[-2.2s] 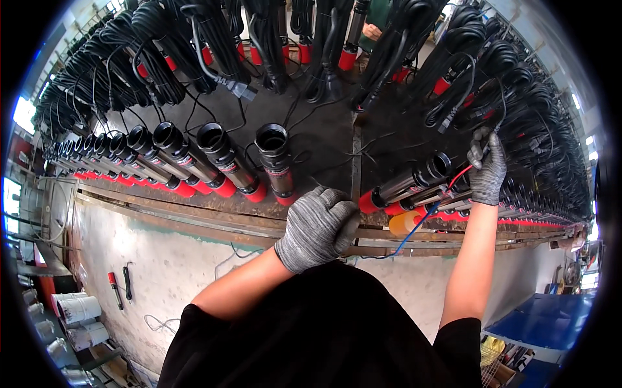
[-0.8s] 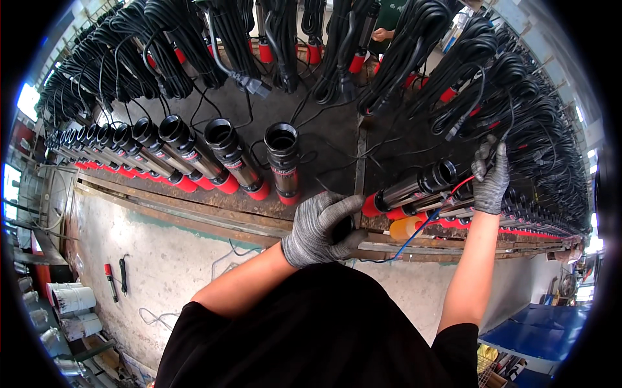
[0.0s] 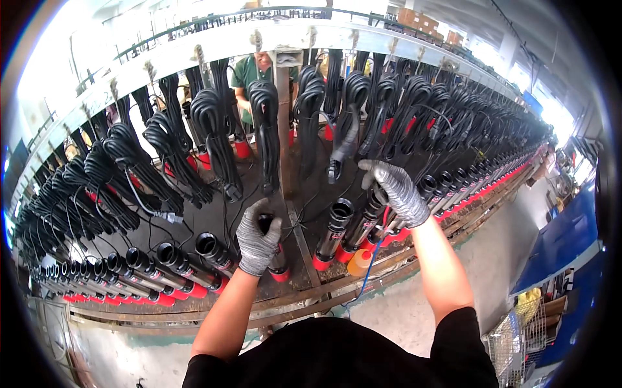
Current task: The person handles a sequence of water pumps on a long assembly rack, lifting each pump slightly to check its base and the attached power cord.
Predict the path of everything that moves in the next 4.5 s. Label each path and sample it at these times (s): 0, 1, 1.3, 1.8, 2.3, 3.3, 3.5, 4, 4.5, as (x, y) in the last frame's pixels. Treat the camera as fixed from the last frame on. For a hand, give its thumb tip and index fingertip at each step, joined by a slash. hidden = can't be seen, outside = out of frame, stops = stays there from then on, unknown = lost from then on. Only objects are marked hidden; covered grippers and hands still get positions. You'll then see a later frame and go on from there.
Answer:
steel water pump with red base: (273, 252) (280, 252) (287, 240) stops
steel water pump with red base: (332, 235) (332, 235) (332, 235) (336, 239) (335, 241) (335, 273) (334, 274) (336, 277) (341, 281)
test lead with red and blue wires: (385, 217) (401, 204) (401, 204) (401, 202) (400, 206) (402, 199) (401, 200) (402, 199) (402, 205)
left hand: (278, 221)/(267, 205) (273, 221)/(266, 209) (323, 222)/(326, 204) (351, 200)/(354, 191) (351, 199)/(354, 190) (357, 289)/(358, 282) (358, 291)/(359, 282) (368, 294)/(361, 278) (371, 299)/(364, 276)
right hand: (379, 167)/(367, 167) (411, 153)/(400, 156) (410, 157)/(400, 156) (405, 161)/(399, 155) (402, 164)/(399, 159) (407, 159)/(397, 161) (408, 160)/(398, 159) stops

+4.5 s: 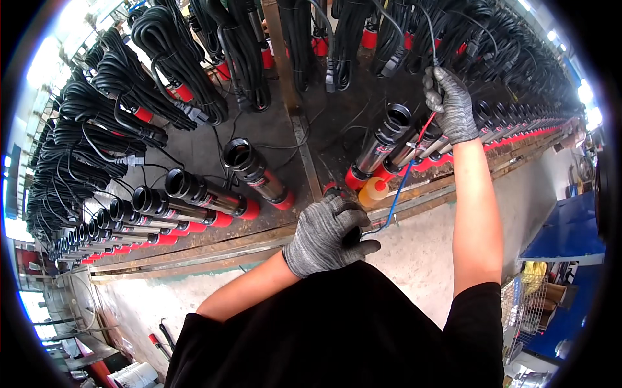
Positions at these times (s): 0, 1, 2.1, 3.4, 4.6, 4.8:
steel water pump with red base: (342, 219) hidden (340, 162) (339, 163) (335, 138) (335, 138)
test lead with red and blue wires: (425, 130) (421, 130) (423, 130) (478, 130) (460, 126) (458, 128)
right hand: (437, 69)/(426, 72) (440, 68)/(425, 69) (435, 74)/(427, 68) (480, 79)/(465, 84) (456, 81)/(446, 76) (459, 81)/(446, 73)

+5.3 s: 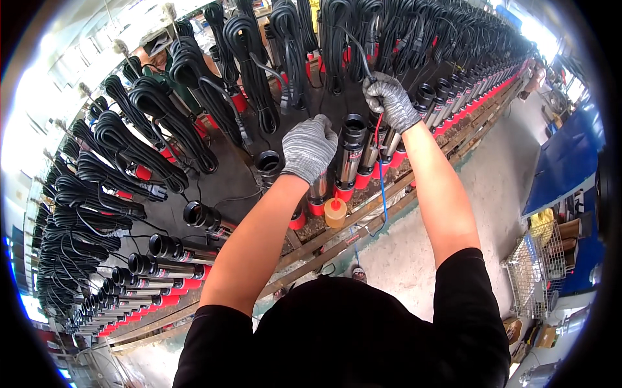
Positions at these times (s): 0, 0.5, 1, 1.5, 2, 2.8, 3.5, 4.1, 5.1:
steel water pump with red base: (317, 182) (318, 182) (312, 182) (324, 168) (326, 175) (312, 167) (325, 187) (319, 203) (329, 200)
orange squeeze bottle with red cap: (335, 211) (335, 211) (331, 212) (385, 201) (464, 144) (462, 124) stops
test lead with red and blue wires: (378, 131) (389, 125) (389, 125) (389, 125) (389, 125) (389, 125) (387, 125) (400, 119) (396, 117)
left hand: (327, 129)/(324, 127) (328, 129)/(325, 127) (325, 128)/(318, 130) (331, 130)/(324, 132) (287, 143)/(289, 155) (306, 148)/(306, 155) (333, 185)/(330, 185) (342, 204)/(334, 196) (363, 194)/(333, 166)
right hand: (369, 88)/(366, 86) (410, 85)/(410, 71) (328, 208)/(334, 197) (420, 178)/(415, 180) (469, 135)/(469, 136) (476, 121)/(478, 114) (381, 86)/(364, 88) (404, 68)/(385, 75) (384, 75)/(378, 79)

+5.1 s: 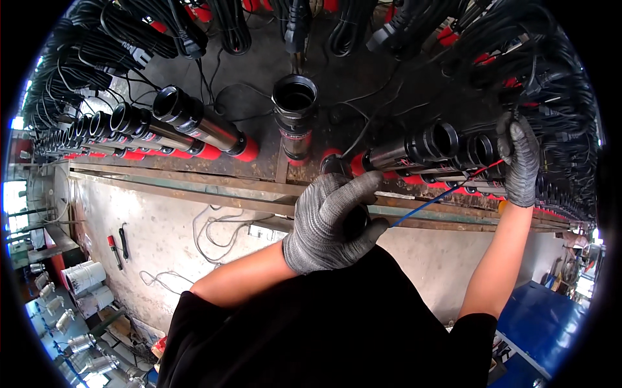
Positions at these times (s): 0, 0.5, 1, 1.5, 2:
steel water pump with red base: (340, 192) (344, 193) (347, 194) (365, 173) (371, 148)
test lead with red and blue wires: (483, 171) (483, 168) (484, 168) (488, 171) (496, 165)
left hand: (380, 226)/(378, 173) (374, 225)/(374, 176) (376, 220)/(380, 176) (381, 159)/(394, 133) (395, 131)/(406, 104)
right hand: (514, 123)/(502, 116) (521, 126)/(506, 113) (523, 126)/(507, 107) (509, 130)/(499, 124) (533, 109)/(519, 101)

